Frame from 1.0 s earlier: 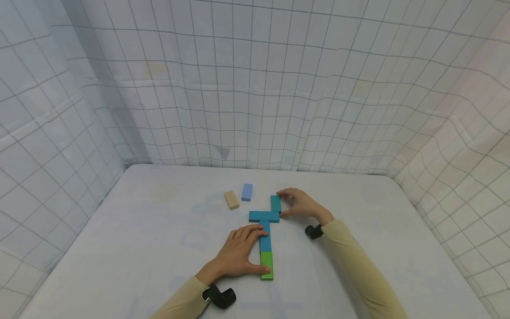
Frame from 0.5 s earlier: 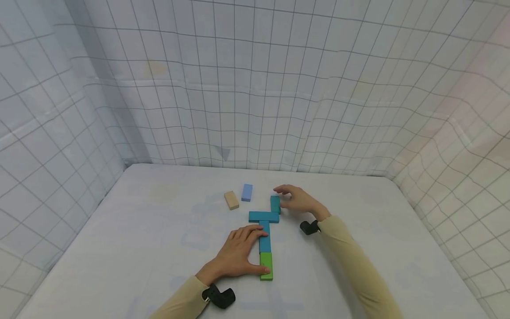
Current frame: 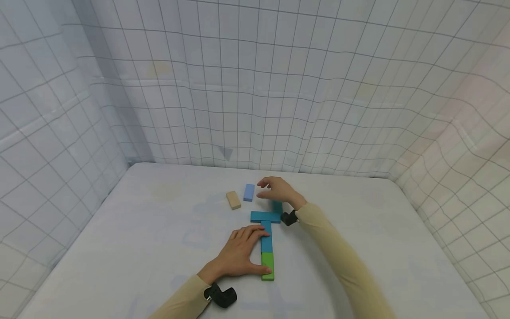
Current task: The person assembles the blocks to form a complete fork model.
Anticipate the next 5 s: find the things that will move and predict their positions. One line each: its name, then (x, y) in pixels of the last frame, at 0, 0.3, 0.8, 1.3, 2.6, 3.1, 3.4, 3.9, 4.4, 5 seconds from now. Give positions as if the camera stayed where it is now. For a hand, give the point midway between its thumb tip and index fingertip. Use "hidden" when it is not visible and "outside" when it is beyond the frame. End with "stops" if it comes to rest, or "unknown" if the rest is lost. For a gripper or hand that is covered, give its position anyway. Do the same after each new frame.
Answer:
light blue block: (249, 192) (249, 192) (249, 193) (258, 195) (265, 199) (266, 201) stops
right hand: (250, 191) (243, 193) (241, 193) (250, 196) (256, 196) (257, 197) stops

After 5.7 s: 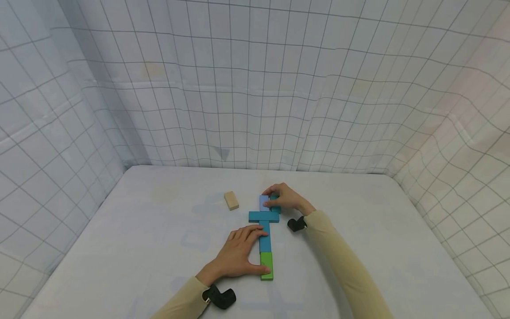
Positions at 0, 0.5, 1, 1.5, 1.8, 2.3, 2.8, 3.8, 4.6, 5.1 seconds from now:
right hand: (255, 200) (255, 200) (257, 209) (257, 215) stops

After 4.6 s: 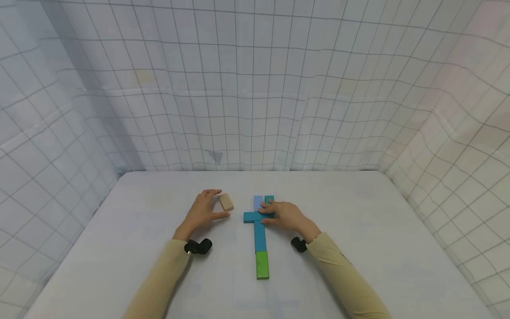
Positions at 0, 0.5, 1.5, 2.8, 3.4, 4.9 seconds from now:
natural wood block: (226, 202) (227, 202) (240, 204) (244, 204) (245, 204) hidden
left hand: (218, 203) (218, 203) (231, 204) stops

